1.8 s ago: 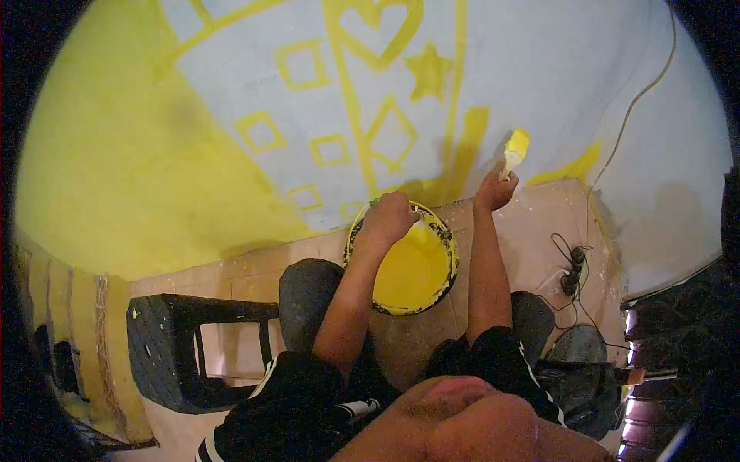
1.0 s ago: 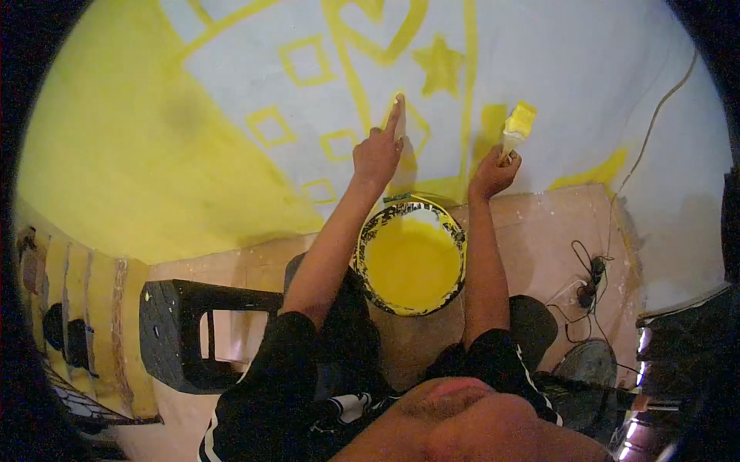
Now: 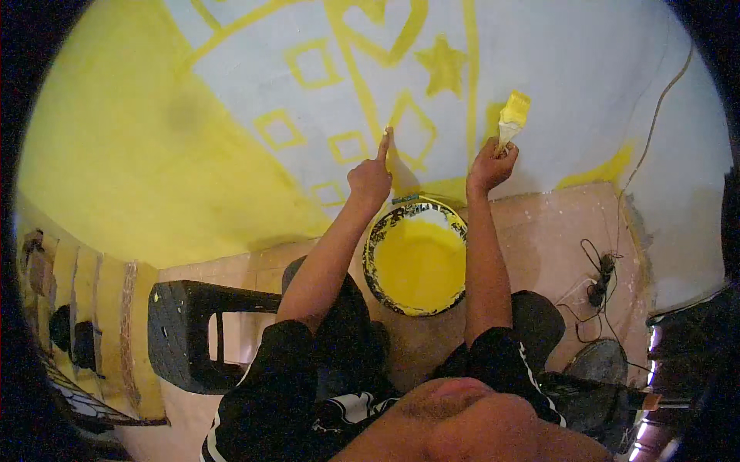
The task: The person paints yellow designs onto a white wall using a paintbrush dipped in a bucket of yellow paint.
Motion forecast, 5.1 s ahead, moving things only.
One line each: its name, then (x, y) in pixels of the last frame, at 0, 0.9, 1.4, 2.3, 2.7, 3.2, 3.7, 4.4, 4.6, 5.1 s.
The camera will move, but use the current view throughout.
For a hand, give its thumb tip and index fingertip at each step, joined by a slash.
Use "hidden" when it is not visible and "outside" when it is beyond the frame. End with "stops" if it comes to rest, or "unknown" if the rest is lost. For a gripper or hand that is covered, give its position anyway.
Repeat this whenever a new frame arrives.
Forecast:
paintbrush with orange-tipped handle: (508, 127) (506, 122) (502, 122) (524, 105) (540, 22) outside (522, 34) (508, 143) (513, 146) (522, 126)
left hand: (388, 176)/(384, 132) (391, 185)/(382, 143) (401, 187)/(383, 141) (412, 190)/(386, 145) (420, 188)/(387, 149) (425, 180)/(393, 144) (432, 186)/(406, 147) (454, 206)/(442, 164) (452, 207)/(440, 174) (444, 205)/(436, 197)
right hand: (495, 137)/(503, 144) (491, 134)/(501, 139) (490, 132)/(500, 137) (512, 118)/(520, 122) (538, 44)/(547, 44) outside (525, 49)/(533, 53) (510, 156)/(513, 159) (512, 156)/(510, 163) (531, 134)/(527, 139)

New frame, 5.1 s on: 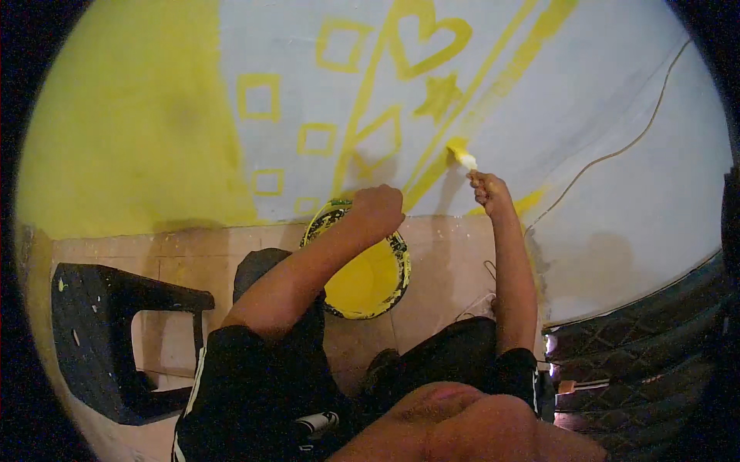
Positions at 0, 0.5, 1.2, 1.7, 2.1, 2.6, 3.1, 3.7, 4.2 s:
paintbrush with orange-tipped handle: (468, 163) (480, 144) (506, 123) (457, 152) (425, 180) (383, 229) (302, 143) (211, 250) (246, 217)
left hand: (397, 218)/(387, 209) (381, 212)/(372, 205) (373, 199)/(371, 196) (362, 196)/(360, 189) (357, 196)/(354, 189) (285, 233)/(278, 224) (147, 390)/(141, 384) (127, 312)/(117, 303) (151, 293)/(146, 287)
right hand: (474, 171)/(469, 174) (489, 153)/(481, 155) (518, 141)/(509, 139) (471, 154)/(487, 167) (435, 180)/(449, 186) (389, 221)/(391, 217) (299, 171)/(307, 169) (211, 251)/(209, 265) (242, 248)/(239, 265)

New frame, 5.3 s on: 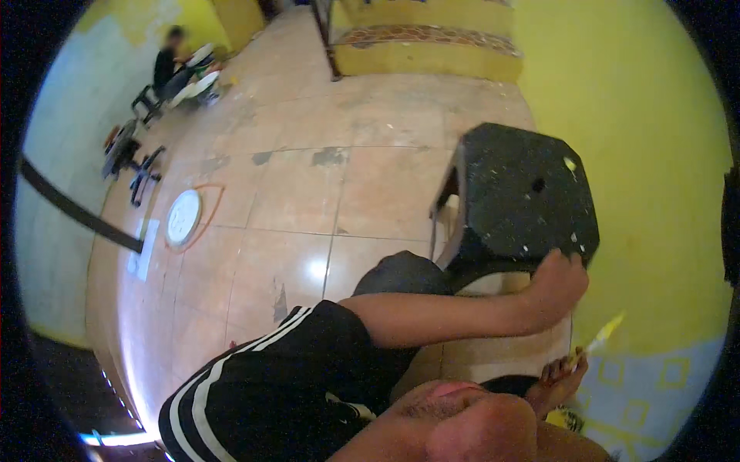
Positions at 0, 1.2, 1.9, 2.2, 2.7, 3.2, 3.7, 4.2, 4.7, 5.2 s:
paintbrush with orange-tipped handle: (592, 345) (612, 355) stops
left hand: (563, 289)/(563, 284) (597, 309)/(591, 331) (599, 320)/(584, 346) (598, 322)/(585, 351) (601, 315)/(591, 338) (599, 316)/(590, 338) (598, 318)/(588, 340) (598, 321)/(586, 338) (595, 327)/(582, 341) (592, 324)/(581, 342)
right hand: (585, 356)/(579, 350) (585, 358)/(594, 357) (580, 356)/(594, 366) stops

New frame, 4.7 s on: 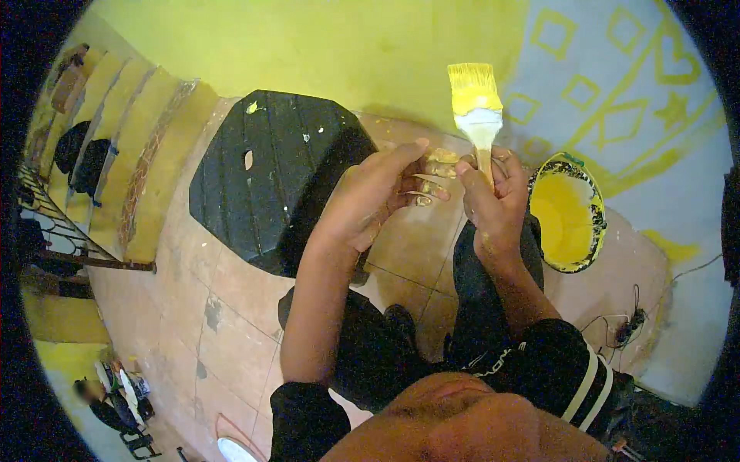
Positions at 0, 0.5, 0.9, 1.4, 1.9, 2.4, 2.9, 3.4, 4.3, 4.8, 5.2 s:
paintbrush with orange-tipped handle: (480, 127) (485, 127) (481, 127) (483, 130) (523, 158) (528, 145) (550, 160) (630, 183) (586, 211) (576, 218) (560, 213)
black bucket of yellow paint: (565, 214) (565, 214) (565, 214) (565, 214) (565, 214) (565, 214) (565, 214) (565, 214) (546, 217) (551, 219) (553, 219)
left hand: (423, 144)/(439, 161) (419, 145)/(441, 161) (417, 146)/(439, 163) (430, 150)/(446, 169) (466, 195)/(454, 179) (462, 138)/(442, 132) (467, 155)/(456, 147) (530, 176)/(533, 170) (523, 174)/(505, 150) (527, 186)/(518, 168) (530, 179)/(520, 164)
right hand: (463, 168)/(479, 152) (463, 168)/(483, 150) (460, 171)/(481, 149) (460, 175)/(481, 152) (504, 202)/(517, 185) (522, 180)/(527, 168) (545, 205)/(546, 186) (621, 199)/(620, 196) (594, 222)/(594, 215) (578, 218)/(586, 215) (563, 217)/(570, 216)

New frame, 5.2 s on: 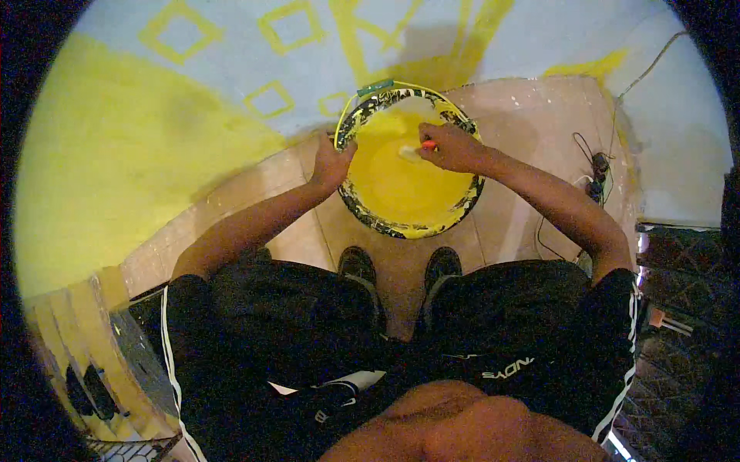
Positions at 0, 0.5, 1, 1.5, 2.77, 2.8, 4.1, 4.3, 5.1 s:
paintbrush with orange-tipped handle: (413, 151) (425, 142) (429, 149) (426, 129) (454, 149) (452, 153) (453, 151) (453, 134) hidden
right hand: (420, 154)/(429, 143) (429, 131)/(441, 133) (432, 152)/(442, 151) (442, 108)/(446, 123) (448, 134)/(456, 141) (445, 143)/(454, 147) (450, 143)/(457, 143) (461, 119)/(468, 125) unknown

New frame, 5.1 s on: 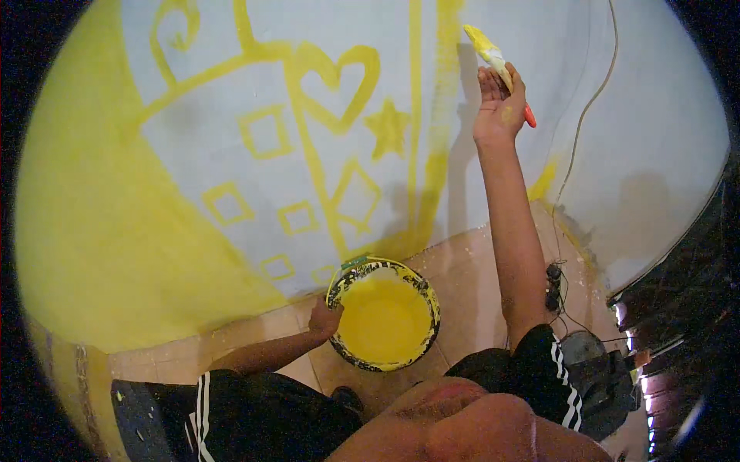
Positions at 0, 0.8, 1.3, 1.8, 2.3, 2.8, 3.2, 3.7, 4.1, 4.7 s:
paintbrush with orange-tipped handle: (495, 62) (477, 33) (460, 107) (455, 189) (456, 164) (485, 27) (465, 87) (449, 183) (445, 141) (465, 69)
black bucket of yellow paint: (384, 315) (394, 315) (393, 319) (392, 319) (396, 320) (400, 317) stops
left hand: (343, 304)/(329, 296) (366, 311)/(356, 317) (366, 308)/(356, 314) (364, 314)/(355, 320) (362, 313)/(355, 319) (367, 316)/(363, 320) (368, 315)/(364, 318) (365, 314)/(362, 316) (362, 317)/(360, 317) (351, 319)/(350, 319)
right hand: (514, 72)/(504, 65) (494, 43)/(488, 38) (474, 118)/(470, 114) (464, 192)/(464, 191) (469, 163)/(465, 168) (499, 35)/(497, 38) (475, 96)/(475, 98) (452, 191)/(457, 191) (448, 154)/(451, 150) (467, 87)/(469, 78)

